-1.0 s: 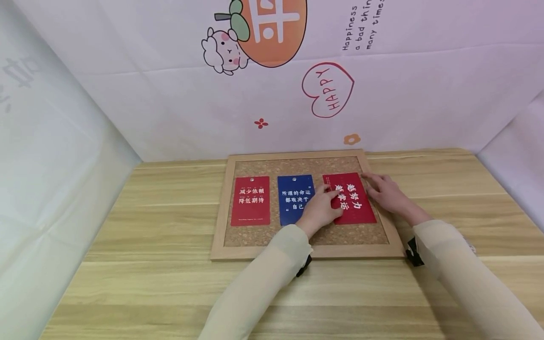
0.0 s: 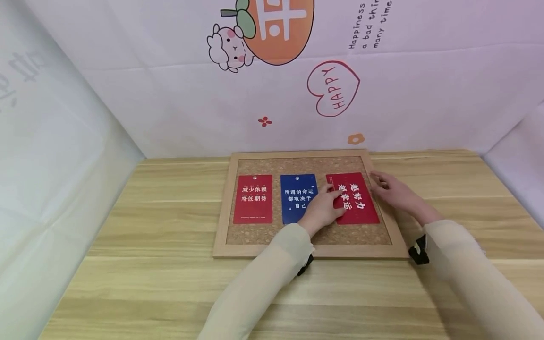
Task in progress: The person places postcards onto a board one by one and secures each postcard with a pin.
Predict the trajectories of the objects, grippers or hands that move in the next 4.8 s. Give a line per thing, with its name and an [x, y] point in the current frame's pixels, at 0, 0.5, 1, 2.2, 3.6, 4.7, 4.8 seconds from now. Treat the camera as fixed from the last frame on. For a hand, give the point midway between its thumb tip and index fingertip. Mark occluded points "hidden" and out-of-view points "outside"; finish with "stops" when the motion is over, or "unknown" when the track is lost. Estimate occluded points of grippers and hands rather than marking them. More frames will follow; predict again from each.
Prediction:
right hand: [376, 177] [406, 184] [421, 191] [405, 193] [406, 191] [399, 184] [399, 183]

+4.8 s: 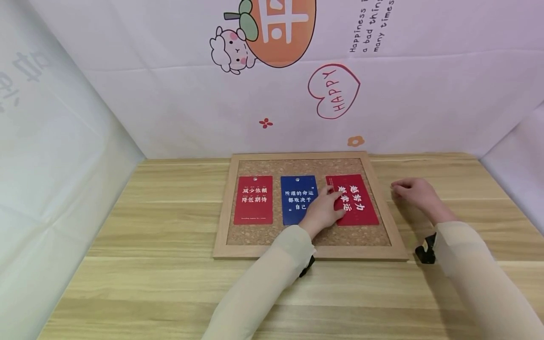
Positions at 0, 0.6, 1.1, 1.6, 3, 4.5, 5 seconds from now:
small pale pushpin: hidden [385, 188] [371, 181] [352, 182] [344, 178] stops
right hand: [398, 185] [390, 182] [374, 172] [355, 174] [351, 176] stops

